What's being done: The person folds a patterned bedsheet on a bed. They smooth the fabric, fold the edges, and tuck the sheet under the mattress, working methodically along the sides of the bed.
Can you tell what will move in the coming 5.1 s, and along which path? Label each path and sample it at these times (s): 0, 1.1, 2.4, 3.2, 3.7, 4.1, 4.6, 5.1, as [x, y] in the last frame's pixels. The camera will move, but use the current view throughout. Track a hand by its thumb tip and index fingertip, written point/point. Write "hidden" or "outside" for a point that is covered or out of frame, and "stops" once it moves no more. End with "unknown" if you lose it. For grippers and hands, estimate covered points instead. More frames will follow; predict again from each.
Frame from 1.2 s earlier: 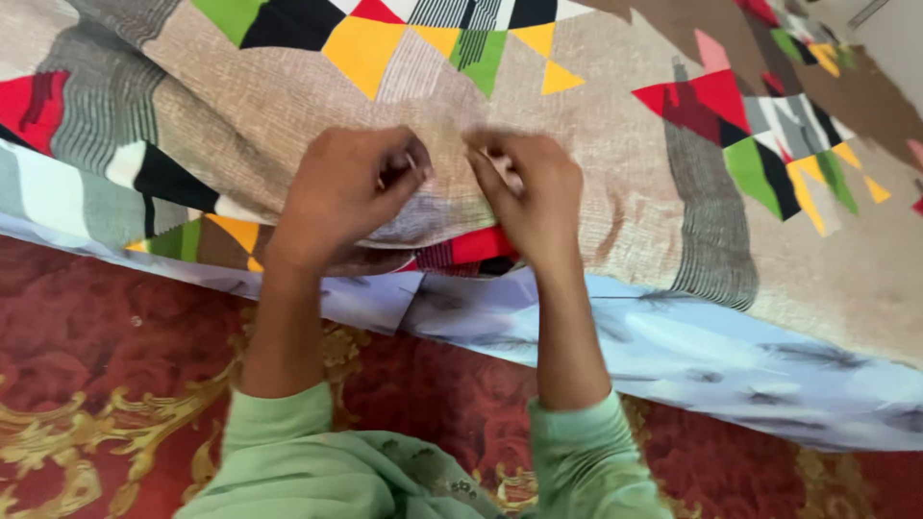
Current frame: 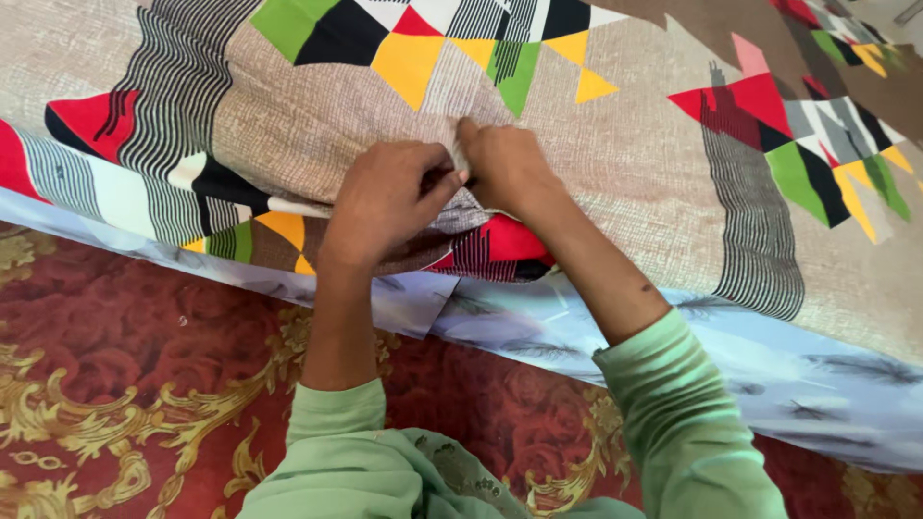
patterned bedsheet: [512, 115] [527, 133] [489, 128] [509, 139] [493, 106] [497, 100] [492, 119] [501, 124]
left hand: [468, 181]/[445, 180] [525, 230]/[503, 211] [393, 128]/[387, 111] [326, 132]/[309, 129] [328, 163]/[344, 147] [377, 190]/[373, 153] [395, 212]/[393, 163] [433, 221]/[439, 150]
right hand: [471, 178]/[474, 126] [495, 131]/[511, 76] [490, 129]/[506, 83] [450, 225]/[472, 163] [476, 233]/[493, 157] [501, 236]/[493, 228] [499, 258]/[527, 163] [482, 245]/[511, 158]

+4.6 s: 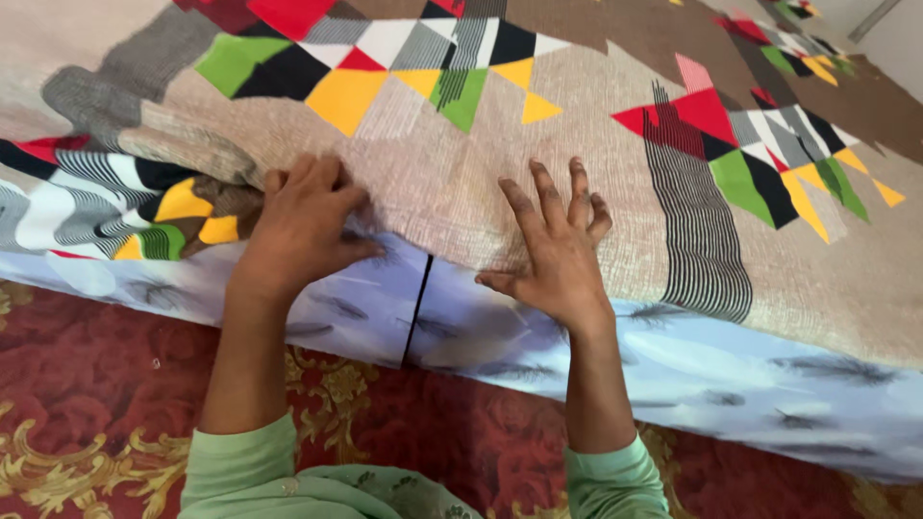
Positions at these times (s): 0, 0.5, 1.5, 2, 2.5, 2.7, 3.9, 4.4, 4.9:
patterned bedsheet: [461, 151] [471, 156] [451, 152] [458, 130] [467, 128] [463, 131] [297, 146] [371, 187] [367, 170]
left hand: [374, 246]/[369, 200] [413, 252]/[413, 184] [269, 180]/[247, 156] [241, 194]/[225, 200] [170, 138]/[148, 139] [191, 142]/[164, 158] [365, 205]/[352, 206] [396, 184]/[380, 143] [367, 220]/[364, 191]
right hand: [480, 285]/[499, 190] [462, 273]/[482, 187] [315, 169]/[320, 153] [277, 120]/[274, 72] [228, 140]/[228, 85] [261, 199]/[224, 108] [355, 131]/[336, 65] unknown

